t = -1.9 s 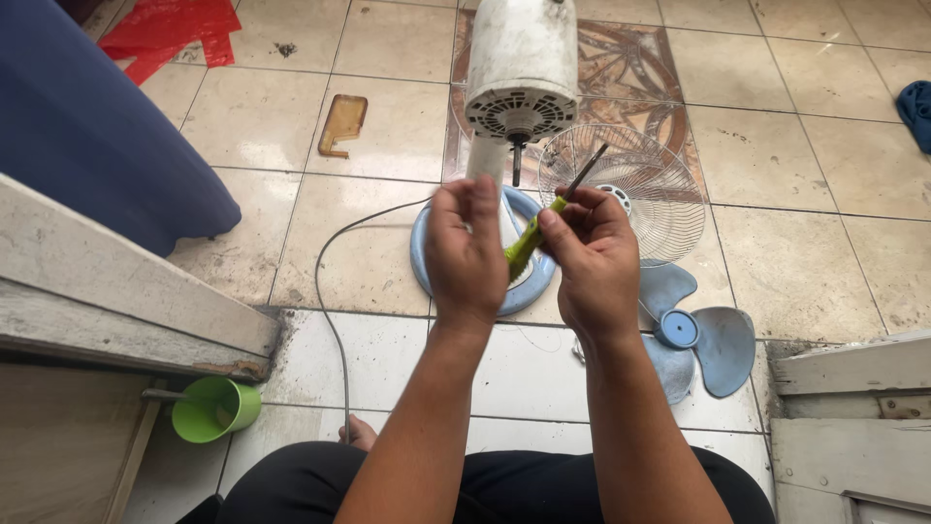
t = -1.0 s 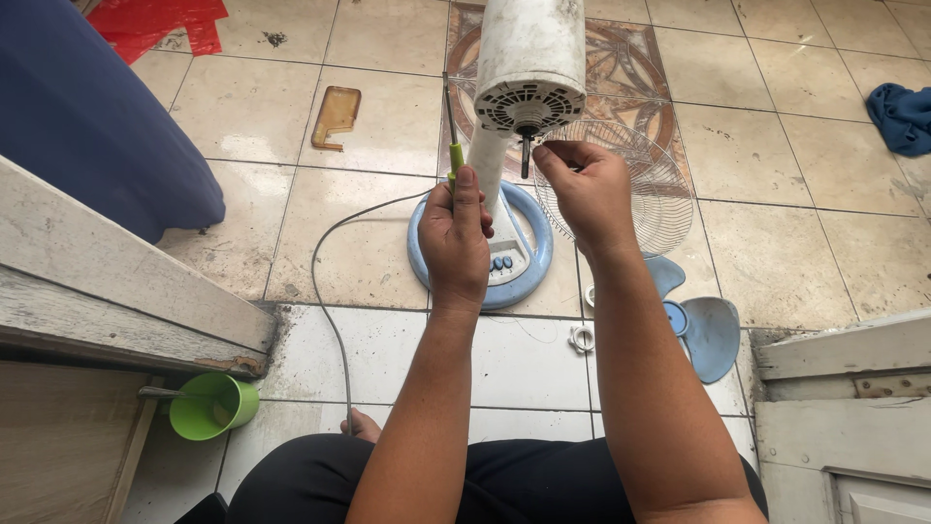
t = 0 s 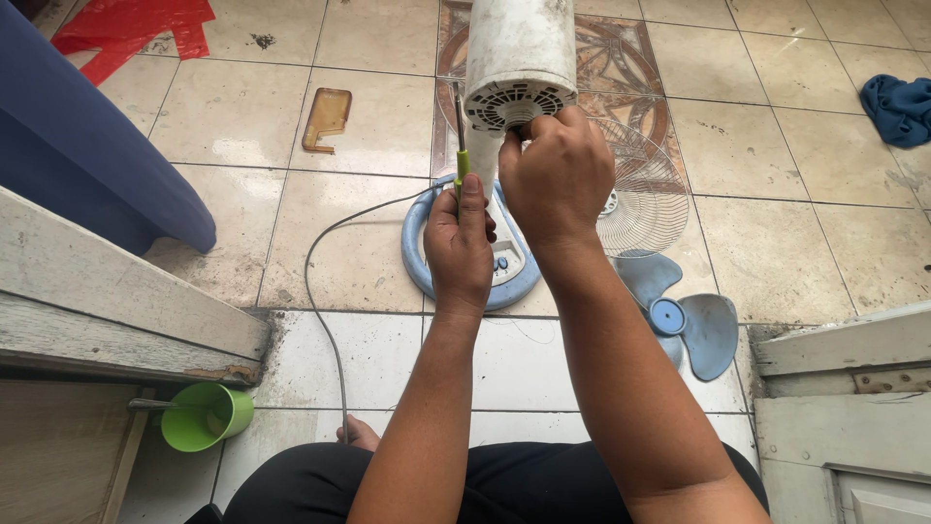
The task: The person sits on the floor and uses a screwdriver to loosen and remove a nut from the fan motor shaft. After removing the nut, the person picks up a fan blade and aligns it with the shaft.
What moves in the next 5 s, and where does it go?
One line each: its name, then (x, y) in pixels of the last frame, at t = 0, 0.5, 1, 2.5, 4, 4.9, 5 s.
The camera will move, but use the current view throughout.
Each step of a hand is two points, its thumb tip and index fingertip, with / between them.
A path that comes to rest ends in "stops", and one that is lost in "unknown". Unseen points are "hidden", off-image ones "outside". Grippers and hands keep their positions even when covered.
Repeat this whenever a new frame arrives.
green-handled screwdriver: (463, 164) (463, 163) (472, 167) (461, 174) (526, 310) (465, 235) (467, 232)
left hand: (469, 180)/(487, 210) (465, 180)/(485, 209) (478, 183)/(494, 211) (470, 191)/(482, 207) (531, 303)/(538, 307) (474, 239)/(472, 223) (477, 236)/(475, 220)
right hand: (510, 138)/(527, 143) (547, 169)/(554, 177) (519, 154)/(517, 161) (527, 166)/(519, 173) (567, 357)/(567, 357) (555, 152)/(530, 166) (544, 149)/(521, 161)

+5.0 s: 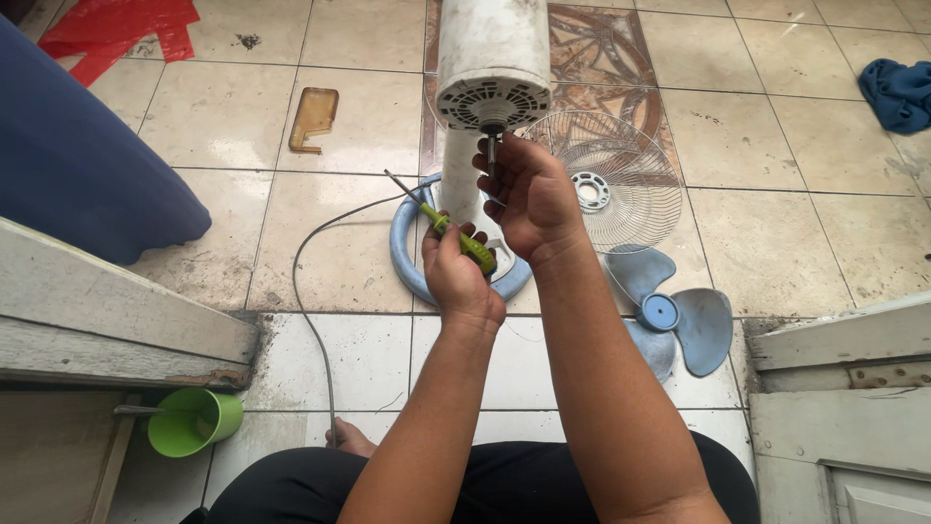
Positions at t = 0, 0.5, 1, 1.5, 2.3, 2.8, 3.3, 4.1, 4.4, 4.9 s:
green-handled screwdriver: (441, 223) (439, 219) (441, 217) (457, 214) (456, 214) (454, 214) (453, 214) (457, 213) (474, 241) (581, 254)
left hand: (450, 227)/(449, 211) (448, 225)/(447, 208) (452, 222)/(451, 206) (461, 218)/(466, 200) (456, 216)/(465, 202) (454, 217)/(463, 201) (452, 216)/(461, 201) (457, 217)/(466, 204) (441, 255)/(482, 218) (416, 196)/(424, 205)
right hand: (512, 138)/(490, 150) (496, 128)/(498, 129) (491, 142)/(494, 139) (508, 148)/(491, 149) (496, 133)/(493, 141) (507, 157)/(512, 147) (489, 133)/(489, 132) (549, 195)/(546, 202) (490, 271)/(489, 248) (548, 249)/(554, 257)

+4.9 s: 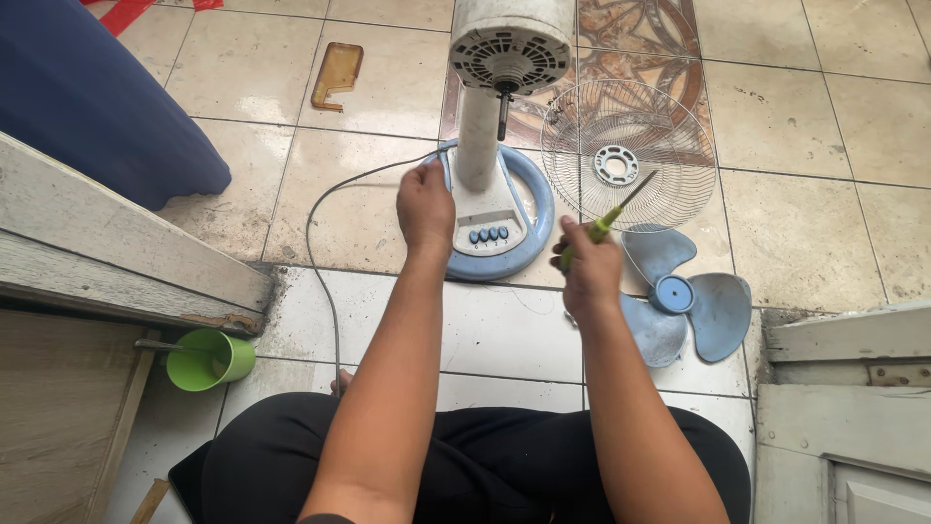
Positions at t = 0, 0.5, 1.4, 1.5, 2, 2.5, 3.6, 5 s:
green-handled screwdriver: (601, 227) (530, 245) (553, 267) (570, 254) (579, 215) (521, 186) (574, 208) (573, 195)
white and blue fan body: (483, 105) (492, 119) (480, 176) stops
left hand: (440, 158)/(447, 168) (485, 280)/(435, 234) (455, 290)/(450, 285) (469, 250)/(459, 251) (484, 197)/(492, 185) (489, 194)/(503, 184) (490, 193)/(506, 189) (471, 180)/(457, 178)
right hand: (568, 220)/(573, 228) (512, 249)/(522, 251) (532, 259)/(534, 269) (550, 241)/(546, 249) (529, 191)/(531, 184) (508, 185)/(525, 193) (530, 191)/(534, 186) (529, 182)/(521, 181)

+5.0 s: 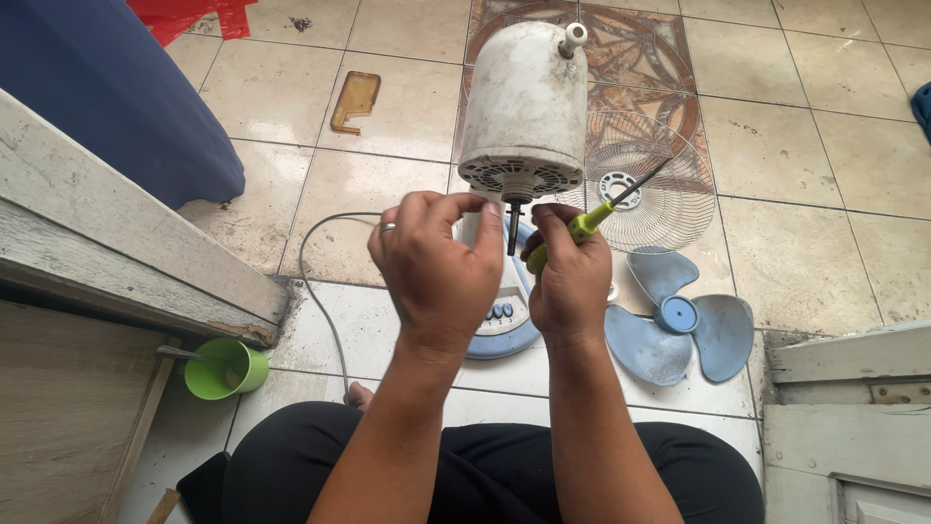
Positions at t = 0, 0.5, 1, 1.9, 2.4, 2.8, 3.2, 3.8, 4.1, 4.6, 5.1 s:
green-handled screwdriver: (588, 223) (614, 244) (605, 237) (567, 218) (618, 254) (598, 247) (629, 235) (639, 215) stops
left hand: (496, 209)/(482, 206) (527, 245)/(506, 258) (538, 249)/(509, 268) (526, 258)/(512, 267) (507, 240)/(486, 227) (530, 248)/(504, 255) stops
right hand: (546, 210)/(538, 208) (577, 228)/(571, 223) (563, 221)/(555, 216) (542, 207)/(547, 216) (604, 274)/(613, 246) (602, 271)/(598, 238) (621, 240)/(597, 223) (612, 216)/(607, 216) (595, 205)/(575, 199) (581, 204)/(564, 207) (591, 204)/(576, 206)

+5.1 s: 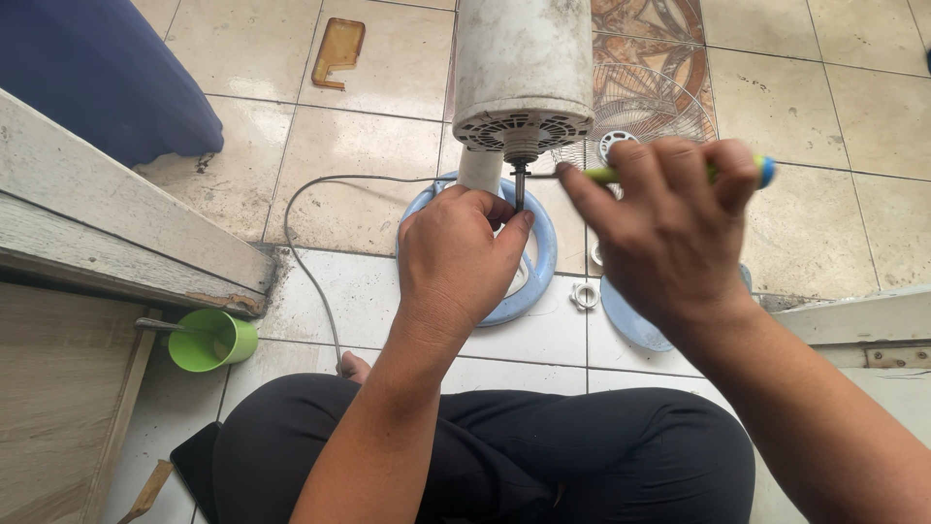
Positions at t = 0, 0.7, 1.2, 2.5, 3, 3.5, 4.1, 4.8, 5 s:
green-handled screwdriver: (647, 175) (656, 159) (652, 151) (646, 162) (645, 166) (652, 155) (649, 148) (644, 169) (639, 175)
right hand: (600, 161)/(583, 163) (617, 152)/(589, 159) (615, 144)/(587, 157) (619, 156)/(590, 163) (615, 160)/(588, 168) (628, 159)/(595, 168) (624, 149)/(593, 162) (613, 164)/(590, 174) (610, 171)/(591, 179)

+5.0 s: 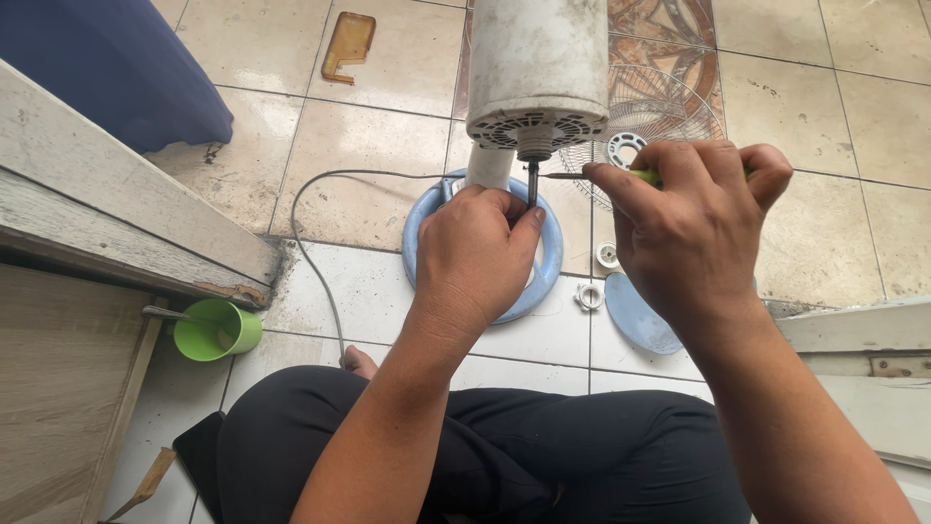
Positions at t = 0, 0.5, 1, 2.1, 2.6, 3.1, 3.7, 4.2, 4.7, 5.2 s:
green-handled screwdriver: (652, 176) (621, 194) (579, 180) (581, 172) (587, 218) (588, 235) (588, 235) (609, 212) (586, 180) (574, 244)
left hand: (537, 210)/(521, 221) (536, 210)/(521, 218) (537, 213)/(524, 221) (531, 210)/(522, 220) (535, 216)/(518, 218) (520, 170)/(527, 169) (527, 178)/(537, 179) (479, 215)/(468, 216) (478, 214)/(487, 174) (501, 205)/(498, 165)
right hand: (622, 172)/(602, 179) (605, 197)/(600, 179) (537, 167)/(547, 169) (542, 157)/(542, 163) (554, 199)/(553, 203) (579, 189)/(575, 182) (557, 206)/(553, 198) (574, 187)/(587, 171) (534, 159)/(535, 164) (578, 197)/(563, 191)

